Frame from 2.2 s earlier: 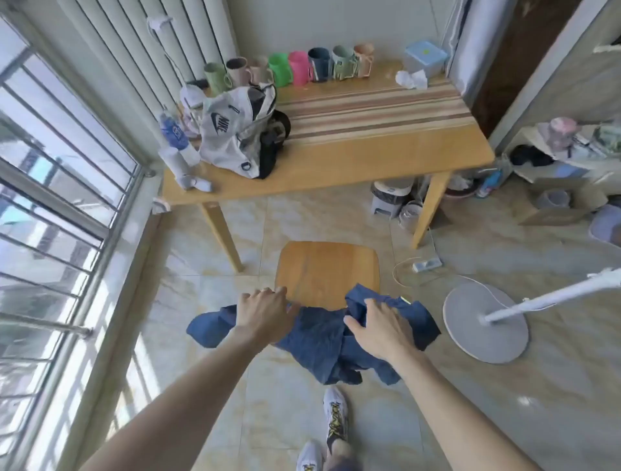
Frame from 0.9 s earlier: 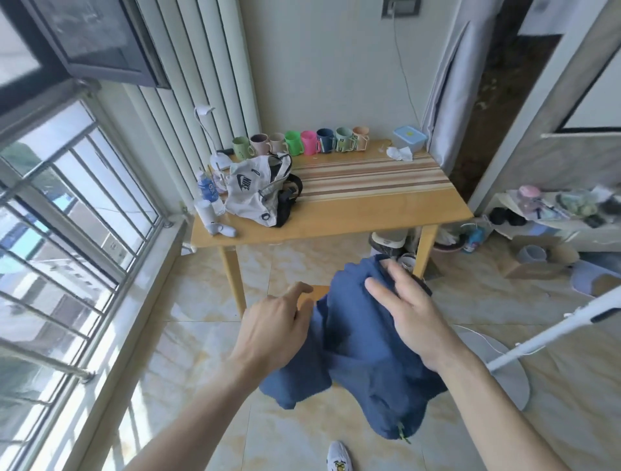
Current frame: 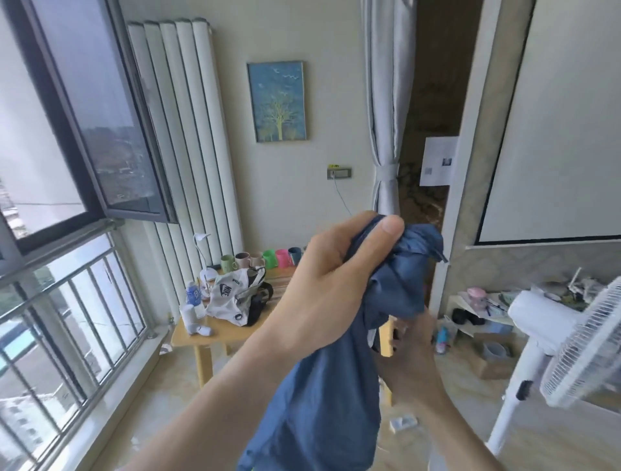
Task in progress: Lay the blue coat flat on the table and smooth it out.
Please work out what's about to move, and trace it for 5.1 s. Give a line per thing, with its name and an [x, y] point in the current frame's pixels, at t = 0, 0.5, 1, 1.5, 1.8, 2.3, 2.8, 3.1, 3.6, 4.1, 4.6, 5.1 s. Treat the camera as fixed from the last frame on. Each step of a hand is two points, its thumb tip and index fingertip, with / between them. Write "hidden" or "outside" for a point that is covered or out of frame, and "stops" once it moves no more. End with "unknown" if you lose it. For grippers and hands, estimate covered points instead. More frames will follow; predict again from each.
blue hooded coat: [335, 379] [408, 340] [427, 365] [397, 361] [371, 364] [355, 367] [399, 334] [417, 305] [399, 285] [354, 259] [327, 251] [322, 276]
left hand: [385, 220]/[382, 259] [446, 289]/[381, 193] [347, 260]/[364, 256] [287, 251]/[286, 257] [276, 237]/[287, 237] [271, 256]/[291, 251] [333, 230]/[330, 248] [363, 232]/[343, 247] [326, 242]/[324, 244] [303, 230]/[308, 234] [302, 221]/[306, 220] [310, 254]/[302, 256]
right hand: [345, 344]/[388, 299] [493, 252]/[487, 244] [408, 250]/[410, 231] [442, 271]/[470, 242] [451, 276]/[489, 302] [461, 289]/[480, 339] [474, 251]/[469, 265] [433, 249]/[436, 244] [412, 231]/[416, 236] [383, 221]/[382, 225] [348, 219]/[344, 215] [327, 257]/[331, 260]

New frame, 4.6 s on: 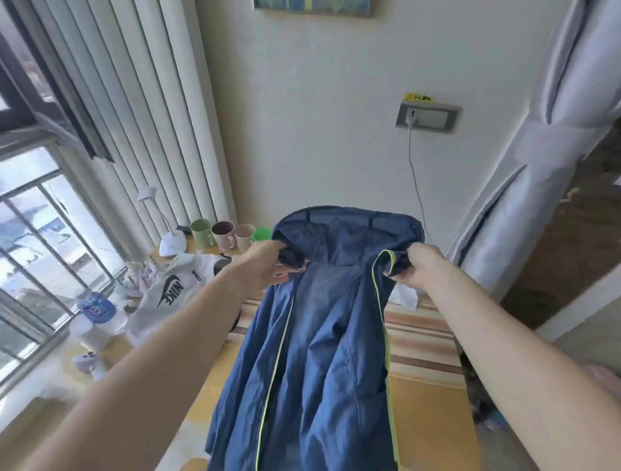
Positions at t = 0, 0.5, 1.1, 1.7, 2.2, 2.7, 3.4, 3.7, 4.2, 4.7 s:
blue hooded coat: [320, 350] [321, 337] [315, 357] [302, 362] [309, 358] [332, 358] [326, 349] [323, 351] [326, 347] [320, 355]
left hand: [285, 253]/[297, 252] [314, 278]/[302, 273] [331, 374]/[327, 354] [295, 384]/[299, 385] [307, 383]/[312, 386] [343, 335]/[331, 343] [316, 325]/[315, 318] [242, 346]/[234, 343] [221, 320]/[221, 321] [271, 373]/[273, 356]
right hand: [405, 263]/[398, 253] [347, 290]/[353, 293] [391, 412]/[397, 403] [330, 409]/[326, 405] [407, 354]/[406, 355] [402, 362]/[419, 357] [374, 376]/[382, 372] [271, 350]/[276, 358] [324, 363]/[325, 367] [296, 395]/[294, 398]

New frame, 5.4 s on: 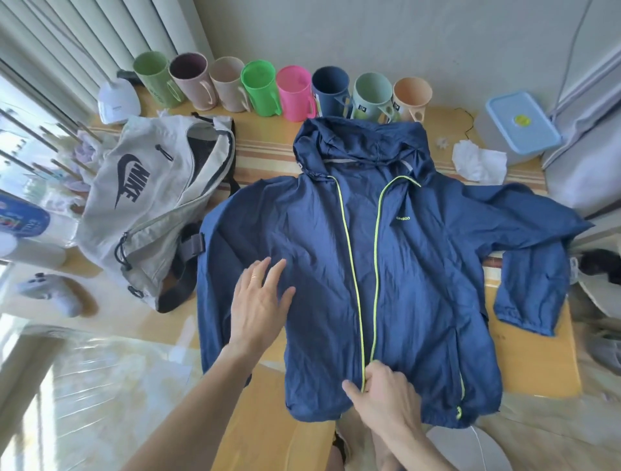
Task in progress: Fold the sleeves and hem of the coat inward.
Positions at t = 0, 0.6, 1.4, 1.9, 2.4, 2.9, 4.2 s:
blue hooded coat: [374, 272] [382, 256] [397, 250] [384, 251] [383, 249] [378, 250] [373, 257]
left hand: [289, 287]/[279, 263] [201, 252]/[208, 226] [313, 255]/[295, 226] [294, 251]/[285, 206] [382, 251]/[387, 225] [431, 257]/[428, 230] [324, 234]/[318, 215]
right hand: [346, 375]/[369, 382] [329, 245]/[332, 227] [376, 290]/[396, 260] [463, 201]/[476, 203] [526, 207]/[525, 236] outside [399, 229]/[402, 202]

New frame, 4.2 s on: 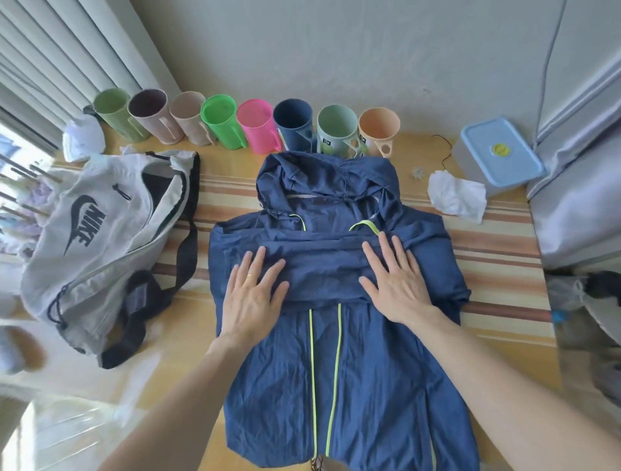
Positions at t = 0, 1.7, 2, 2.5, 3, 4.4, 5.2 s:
blue hooded coat: [335, 306] [337, 306] [337, 294] [341, 292] [344, 286] [340, 295] [385, 289]
left hand: [281, 282]/[277, 260] [226, 306]/[212, 281] [252, 310]/[271, 252] [238, 262]/[243, 270] [241, 228]/[226, 231] [231, 319]/[227, 302] [408, 286]/[382, 243]
right hand: [363, 275]/[370, 242] [434, 313]/[456, 293] [414, 317]/[368, 288] [427, 298]/[438, 296] [417, 282]/[409, 243] [326, 290]/[325, 269] [443, 283]/[411, 278]

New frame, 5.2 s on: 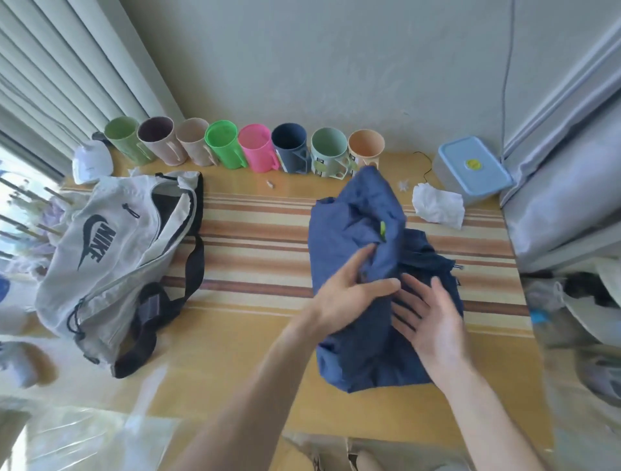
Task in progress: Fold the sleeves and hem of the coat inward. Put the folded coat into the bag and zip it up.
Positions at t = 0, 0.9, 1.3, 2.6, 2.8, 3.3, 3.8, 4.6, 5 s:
blue hooded coat: [378, 286] [398, 301] [391, 257] [404, 245] [367, 237] [228, 246] [132, 225] [137, 247] [125, 262]
light gray Nike bag: [118, 262] [118, 262] [118, 262] [118, 262] [118, 262] [118, 262] [95, 262] [99, 251] [102, 245]
left hand: [398, 279]/[374, 246] [363, 275]/[359, 246] [353, 270]/[349, 259] [387, 255]/[384, 234] [365, 244]/[348, 218] [206, 238]/[202, 220] [119, 281]/[112, 279] [53, 278]/[60, 265] [57, 285]/[50, 237]
right hand: [428, 279]/[400, 277] [407, 370]/[390, 352] [388, 235]/[405, 232] [408, 246]/[419, 254] [374, 241]/[373, 242] [231, 245]/[235, 222] [131, 226]/[144, 198] [137, 241]/[150, 234] [123, 256]/[135, 252]

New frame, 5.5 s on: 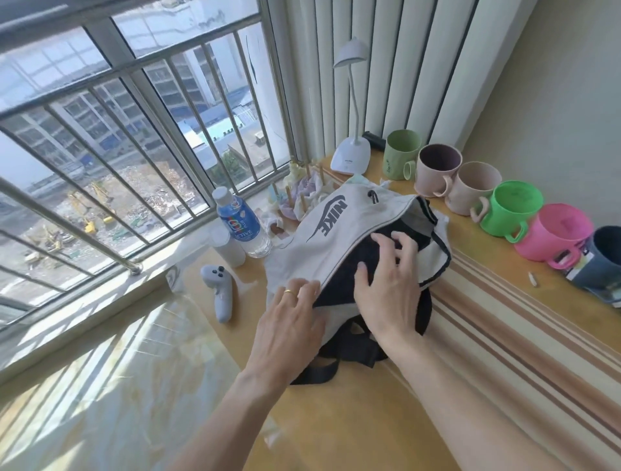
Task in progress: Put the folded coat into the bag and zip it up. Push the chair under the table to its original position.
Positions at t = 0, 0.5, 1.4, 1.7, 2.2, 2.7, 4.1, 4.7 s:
light gray Nike bag: [349, 257] [353, 257] [349, 260] [317, 287] stops
left hand: [318, 311]/[318, 280] [298, 308]/[296, 309] [295, 315]/[293, 320] [249, 389]/[258, 385] outside outside outside outside
right hand: [362, 261]/[375, 233] [303, 316]/[298, 306] [431, 206]/[439, 221] [402, 337]/[415, 310] outside outside outside outside

